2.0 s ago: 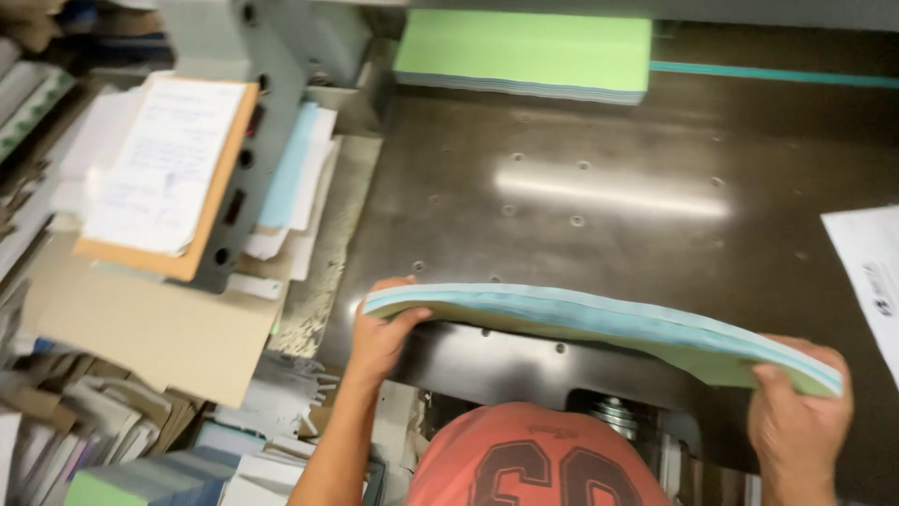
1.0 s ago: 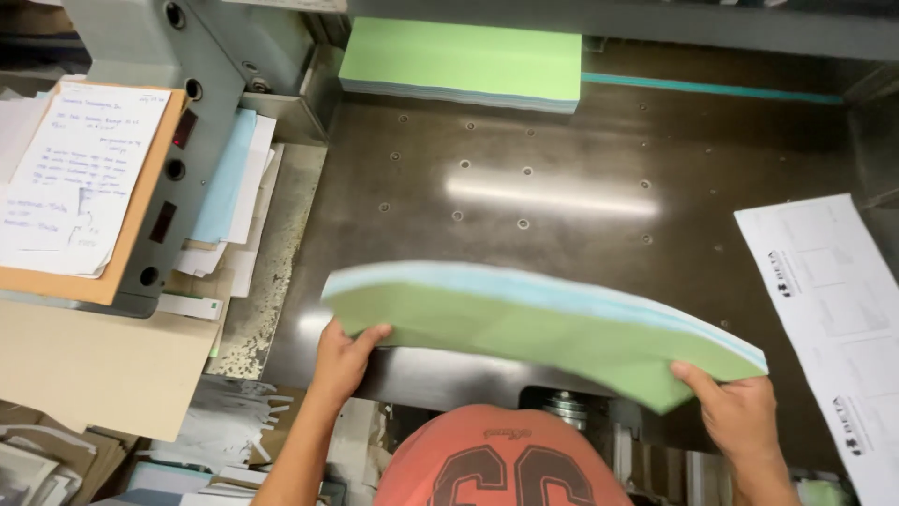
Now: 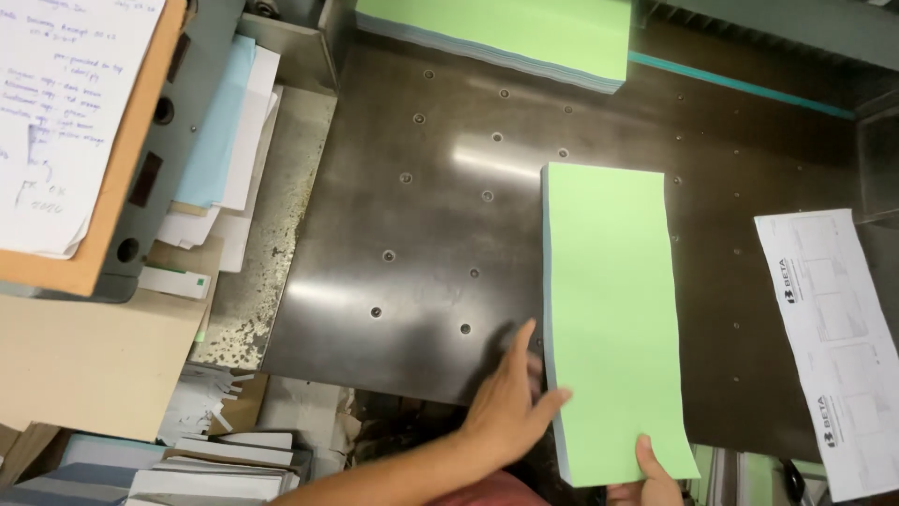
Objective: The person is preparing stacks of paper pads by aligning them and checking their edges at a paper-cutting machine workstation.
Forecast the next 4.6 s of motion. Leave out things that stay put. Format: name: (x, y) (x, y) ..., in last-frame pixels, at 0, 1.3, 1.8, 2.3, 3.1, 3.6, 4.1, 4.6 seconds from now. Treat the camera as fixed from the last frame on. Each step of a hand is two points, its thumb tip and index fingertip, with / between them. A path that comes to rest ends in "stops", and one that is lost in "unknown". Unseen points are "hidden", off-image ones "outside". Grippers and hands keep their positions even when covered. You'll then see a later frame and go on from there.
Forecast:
green-topped stack of paper pads: (615, 323) (505, 445) (491, 427) (546, 213) (511, 33) (502, 9) (496, 21) (483, 20)
green-topped stack of paper pads: (494, 34) (494, 34) (494, 34) (494, 34) (494, 34) (494, 34) (494, 34) (480, 46)
left hand: (569, 390)/(531, 318) outside/(365, 501) (327, 493)/(339, 441) (326, 192)/(400, 179) (336, 30)/outside (366, 22)/(419, 6) (448, 36)/(432, 38) (382, 243)/(369, 223)
right hand: (638, 441)/(633, 435) (526, 505)/(509, 486) (599, 470)/(607, 434) (629, 270)/(640, 245) (604, 72)/(600, 64) (582, 27)/(580, 27) (590, 75)/(632, 61) (563, 66)/(609, 37)

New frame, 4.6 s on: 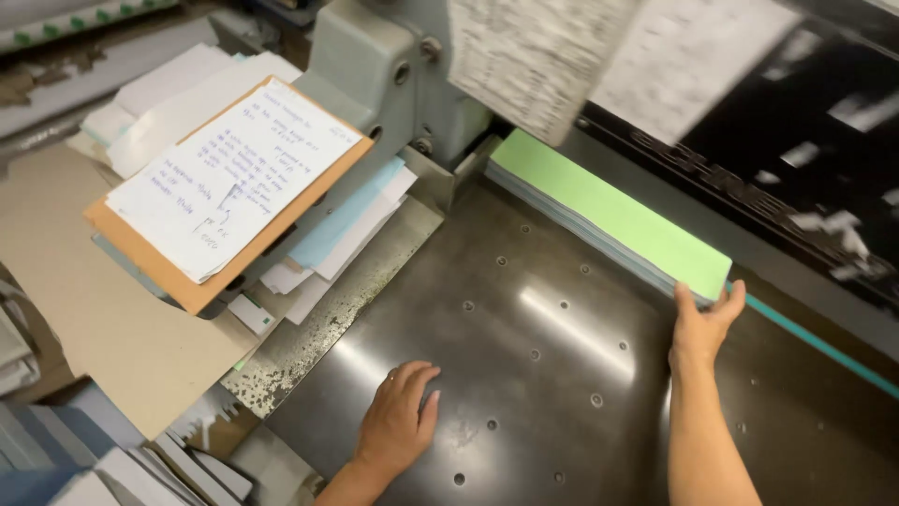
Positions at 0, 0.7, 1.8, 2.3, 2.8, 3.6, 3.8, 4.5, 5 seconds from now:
green-topped stack of paper pads: (612, 215) (619, 218) (615, 224) (618, 218) (617, 216) (616, 226) (619, 220) (610, 223) (627, 230)
green-topped stack of paper pads: (601, 236) (606, 233) (603, 245) (606, 238) (604, 237) (606, 248) (607, 245) (597, 248) (611, 253)
left hand: (435, 391)/(431, 365) (441, 392)/(440, 374) (435, 396)/(434, 382) (435, 396)/(435, 380) (436, 394)/(436, 379) (433, 398)/(435, 383) (430, 400)/(432, 385) (418, 397)/(418, 380) (480, 307)/(467, 280)
right hand: (679, 286)/(737, 279) (687, 284)/(736, 280) (740, 277)/(711, 271) (683, 291)/(725, 272) (680, 294)/(721, 271) (730, 279)/(720, 273) (700, 280)/(719, 278) (694, 280)/(701, 276) (699, 311)/(711, 308)

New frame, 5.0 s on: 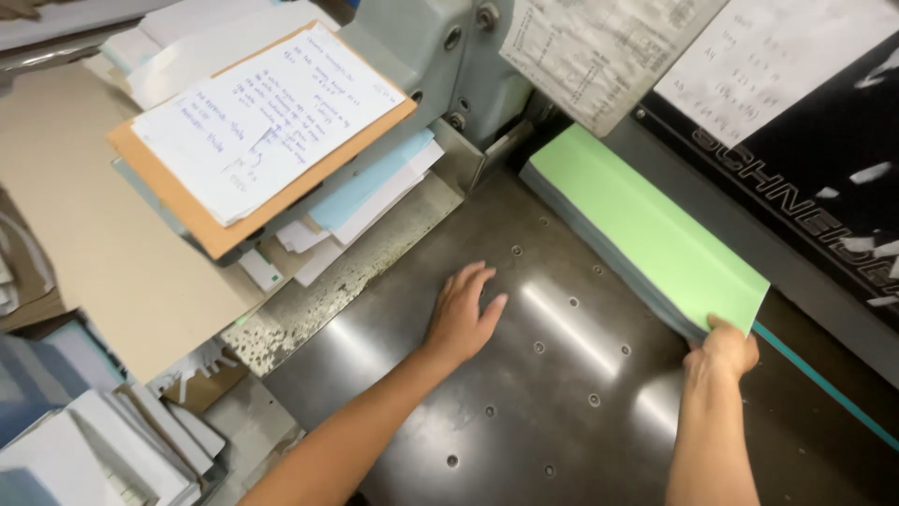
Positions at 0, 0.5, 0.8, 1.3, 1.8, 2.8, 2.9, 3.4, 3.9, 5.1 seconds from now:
green-topped stack of paper pads: (649, 233) (661, 343) (645, 426) outside outside outside outside outside outside (598, 436)
green-topped stack of paper pads: (632, 254) (640, 357) (635, 434) outside outside outside outside outside outside (583, 431)
left hand: (501, 297)/(489, 269) (561, 228)/(554, 245) (506, 322)/(506, 330) (479, 479)/(479, 442) (548, 495)/(550, 468) outside/(580, 460) (553, 505)/(580, 458) (550, 490)/(558, 433) (541, 364)/(518, 380) (469, 501)/(476, 474)
right hand: (716, 319)/(728, 317) (711, 473)/(730, 473) outside outside outside outside outside outside outside outside

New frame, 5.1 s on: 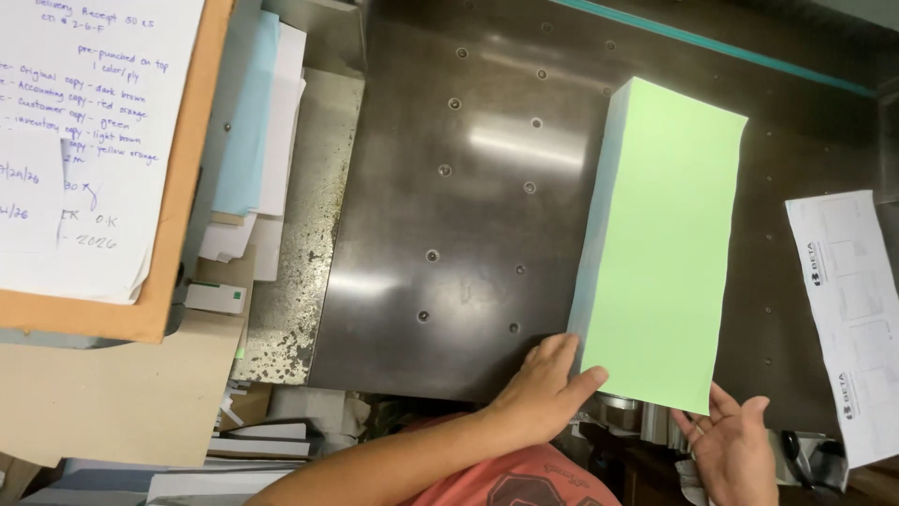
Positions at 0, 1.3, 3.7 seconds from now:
green-topped stack of paper pads: (663, 246) (736, 264) (680, 255)
green-topped stack of paper pads: (646, 249) (721, 267) (700, 225)
left hand: (599, 371)/(576, 340) (666, 75)/(643, 90) (537, 208)/(536, 183)
right hand: (767, 392)/(700, 380) (786, 399)/(767, 384) (830, 344)/(836, 322)

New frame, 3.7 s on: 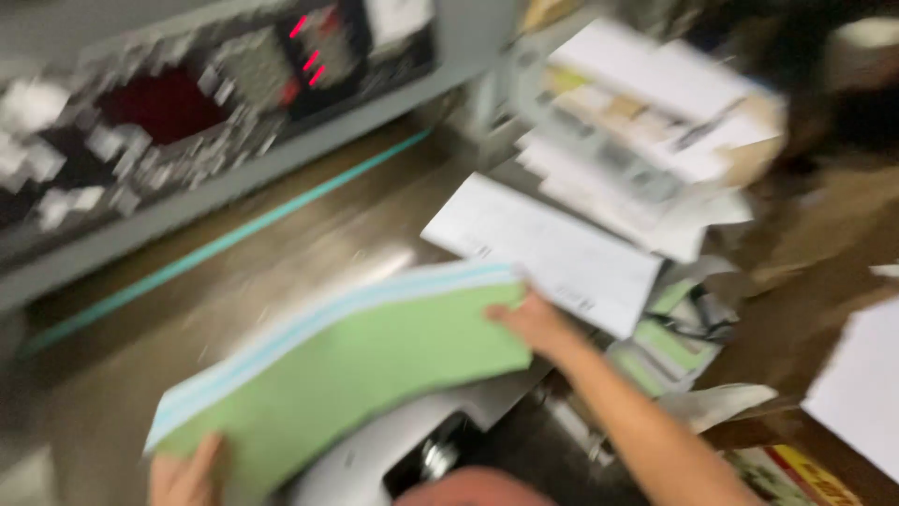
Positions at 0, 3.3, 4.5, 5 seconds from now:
green-topped stack of paper pads: (344, 358) (372, 330) (358, 446) (323, 490)
green-topped stack of paper pads: (334, 330) (370, 334) (361, 452) (329, 499)
left hand: (219, 433)/(217, 410) (427, 380)/(402, 357) outside outside
right hand: (490, 311)/(496, 284) (470, 374)/(467, 375) outside (477, 480)/(444, 485)

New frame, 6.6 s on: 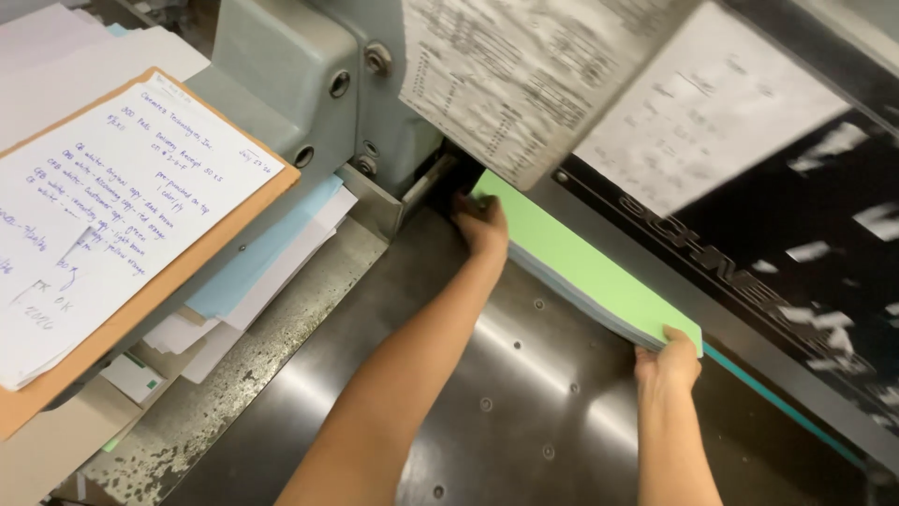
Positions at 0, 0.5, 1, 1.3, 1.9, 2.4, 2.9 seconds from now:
green-topped stack of paper pads: (590, 267) (597, 263) (586, 253) (561, 239) (569, 255) (561, 246) (570, 249)
green-topped stack of paper pads: (582, 284) (588, 278) (574, 269) (549, 256) (557, 270) (551, 260) (561, 263)
left hand: (491, 199)/(467, 191) (499, 184)/(474, 178) (419, 276)/(415, 257) (411, 301)/(408, 283) (412, 311)/(410, 297) (414, 314)/(414, 302) (419, 320)/(420, 308)
right hand: (671, 330)/(671, 327) (673, 320)/(679, 317) (664, 322)/(665, 319) (636, 313)/(644, 311) (621, 313)/(661, 310) (654, 275)/(664, 264) (654, 268)/(657, 263)

